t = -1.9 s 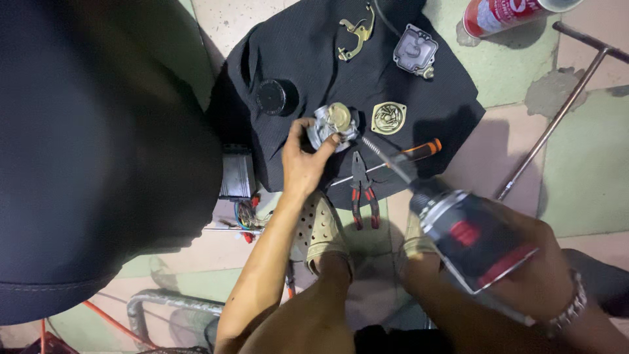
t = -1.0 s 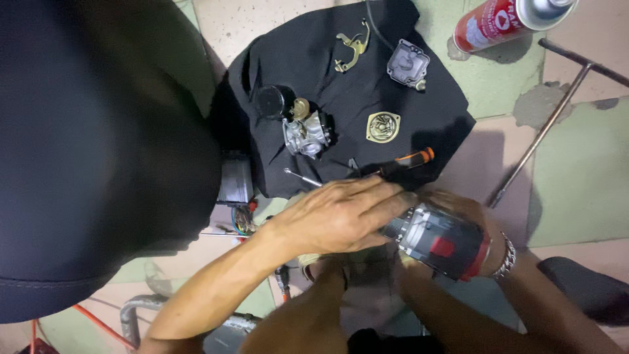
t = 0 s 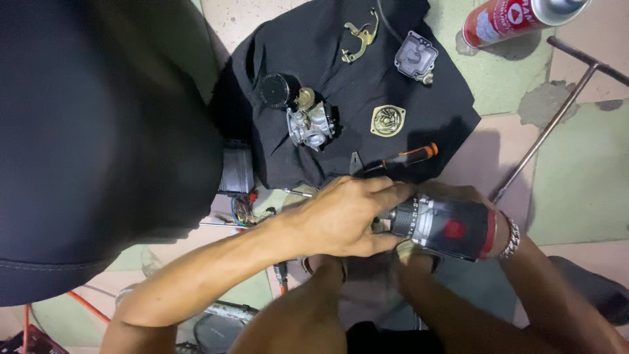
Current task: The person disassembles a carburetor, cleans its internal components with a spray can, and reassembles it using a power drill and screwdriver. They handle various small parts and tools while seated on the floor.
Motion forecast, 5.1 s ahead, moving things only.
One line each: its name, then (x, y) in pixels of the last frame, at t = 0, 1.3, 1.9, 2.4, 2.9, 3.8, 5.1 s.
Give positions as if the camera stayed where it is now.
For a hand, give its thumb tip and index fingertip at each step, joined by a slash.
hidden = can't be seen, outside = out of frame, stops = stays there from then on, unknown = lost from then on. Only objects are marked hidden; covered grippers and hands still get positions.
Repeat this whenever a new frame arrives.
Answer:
cordless power drill: (442, 226) (427, 230) (420, 238) (444, 211) (450, 229) (485, 214) (468, 241)
silver carburetor body: (311, 122) (311, 122) (311, 122) (311, 122) (319, 138) (368, 127) (368, 127)
left hand: (391, 240)/(410, 184) (397, 198)/(399, 194) (407, 206)/(415, 195) (303, 138)/(301, 135) (349, 151)/(302, 121) (395, 115)/(391, 111) (389, 132)/(385, 114)
right hand: (420, 241)/(414, 210) (412, 228)/(421, 183) (414, 207)/(410, 172) (447, 198)/(449, 166) (435, 239)/(430, 221) (442, 227)/(453, 209) (446, 241)/(450, 220)

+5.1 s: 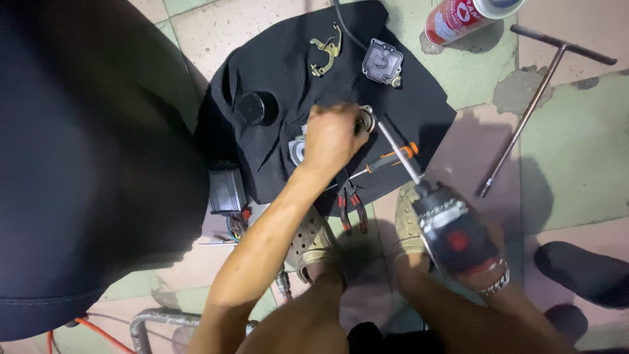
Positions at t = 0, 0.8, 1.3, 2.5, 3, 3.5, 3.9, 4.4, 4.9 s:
cordless power drill: (453, 230) (427, 254) (408, 251) (414, 254) (400, 246) (398, 246) (399, 242) (401, 242) (393, 242)
silver carburetor body: (300, 148) (300, 148) (300, 148) (283, 147) (273, 153) (274, 155) (280, 157) (290, 162) (289, 165)
small metal screw: hidden (340, 127) (338, 128) (336, 159) (312, 164) (313, 167) (316, 167) stops
left hand: (361, 133)/(354, 116) (328, 122)/(341, 117) (328, 127)/(343, 122) (318, 158)/(296, 123) (312, 163)/(302, 125) (318, 165)/(305, 128) (315, 167)/(309, 128) (327, 173)/(319, 133) (324, 177)/(318, 135)
right hand: (433, 232)/(433, 211) (434, 237)/(434, 201) (416, 259)/(414, 195) (413, 257)/(401, 201) (399, 269)/(388, 202) (395, 263)/(381, 203) (397, 267)/(392, 212) (398, 269)/(395, 205) (401, 277)/(386, 203)

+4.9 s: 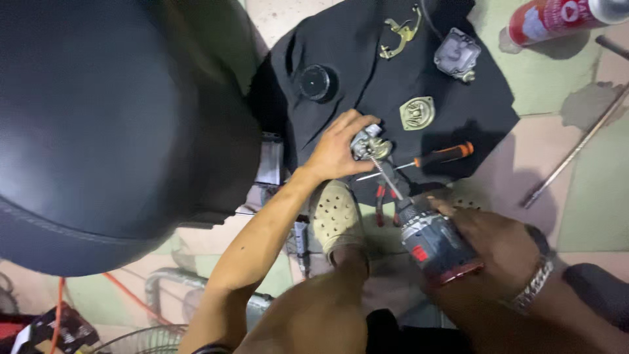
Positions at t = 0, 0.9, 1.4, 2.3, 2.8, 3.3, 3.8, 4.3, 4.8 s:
cordless power drill: (437, 242) (444, 250) (435, 242) (482, 173) (499, 157) (509, 166) stops
silver carburetor body: (371, 144) (370, 146) (368, 145) (377, 137) (400, 148) (465, 145) (471, 145) (458, 148) (453, 154)
curved brass bracket: (403, 33) (403, 33) (403, 33) (403, 33) (403, 33) (403, 33) (409, 72) (426, 146) (427, 169)
left hand: (371, 165)/(375, 120) (376, 167)/(377, 121) (375, 161)/(372, 119) (403, 157)/(379, 110) (425, 169)/(401, 120) (397, 73)/(383, 42) (391, 87)/(384, 69) (390, 143)/(383, 125) (395, 157)/(391, 145)
right hand: (440, 277)/(439, 201) (439, 275)/(441, 215) (429, 266)/(426, 218) (472, 200)/(513, 161) (464, 195)/(473, 161) (474, 166)/(458, 139) (488, 170)/(458, 140) (464, 173)/(468, 124) (454, 184)/(464, 123)

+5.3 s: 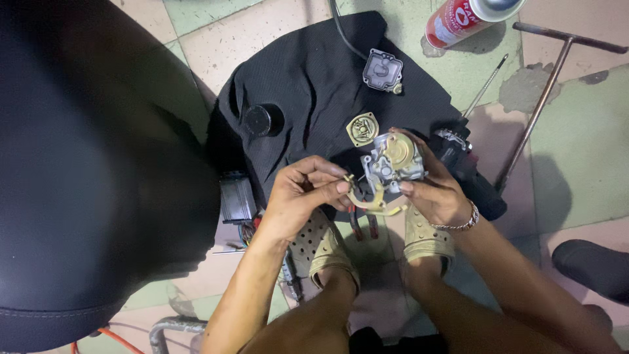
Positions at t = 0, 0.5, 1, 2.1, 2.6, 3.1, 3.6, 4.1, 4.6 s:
silver carburetor body: (394, 162) (395, 165) (393, 175) (388, 174) (382, 190) (382, 191) (382, 183) (387, 172) (386, 171)
curved brass bracket: (375, 204) (362, 178) (353, 182) (350, 199) (345, 196) (346, 204) (361, 197) (386, 192) (354, 249)
left hand: (341, 185)/(340, 176) (330, 176)/(328, 171) (319, 175)/(316, 171) (315, 188)/(314, 180) (311, 182)/(310, 179) (315, 187)/(314, 179) (328, 193)/(328, 181) (354, 210)/(346, 195) (340, 221)/(348, 210)
right hand: (406, 189)/(395, 135) (406, 186)/(398, 144) (398, 193)/(392, 164) (391, 200)/(389, 152) (398, 213)/(392, 182) (400, 210)/(379, 161) (390, 206)/(383, 157) (384, 201)/(381, 167) (401, 196)/(385, 145)

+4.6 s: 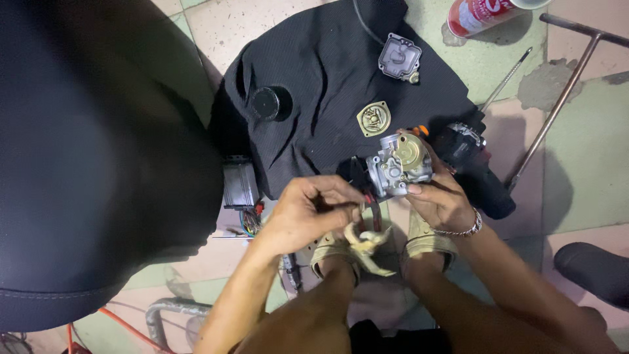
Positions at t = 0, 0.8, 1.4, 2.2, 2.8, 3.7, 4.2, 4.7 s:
silver carburetor body: (400, 165) (391, 171) (396, 174) (395, 175) (401, 177) (394, 169) stops
curved brass bracket: (366, 246) (368, 218) (381, 201) (385, 196) (393, 200) (378, 189) stops
left hand: (352, 216)/(361, 205) (355, 187)/(356, 178) (366, 174)/(364, 162) (369, 174)/(365, 161) (368, 185)/(369, 168) (392, 234)/(358, 150) (392, 215)/(354, 146) (391, 216)/(358, 150)
right hand: (415, 191)/(400, 137) (404, 199)/(388, 151) (404, 202)/(390, 172) (396, 206)/(394, 157) (403, 209)/(397, 152) (398, 209)/(397, 154) (401, 194)/(401, 142) (389, 189)/(400, 142)

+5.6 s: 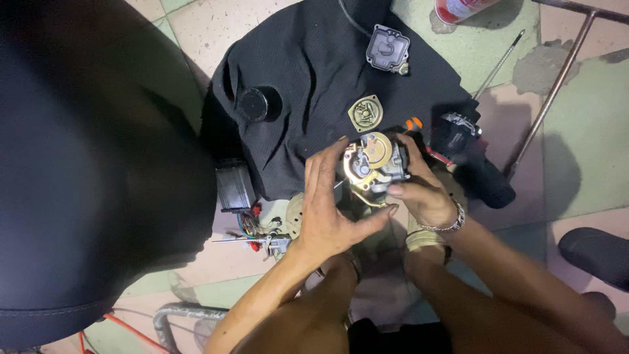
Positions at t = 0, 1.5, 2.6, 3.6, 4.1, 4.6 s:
silver carburetor body: (376, 162) (377, 164) (383, 163) (390, 163) (380, 165) (396, 158)
curved brass bracket: (366, 181) (369, 183) (375, 186) (383, 181) (371, 179) (389, 172)
left hand: (388, 209)/(343, 140) (396, 207)/(349, 143) (398, 210)/(354, 147) (381, 192)/(366, 146) (368, 190)/(359, 152) (348, 129)/(347, 116)
right hand: (396, 190)/(385, 136) (400, 181)/(388, 136) (404, 181)/(390, 137) (410, 175)/(397, 139) (393, 174)/(391, 139) (413, 170)/(412, 138)

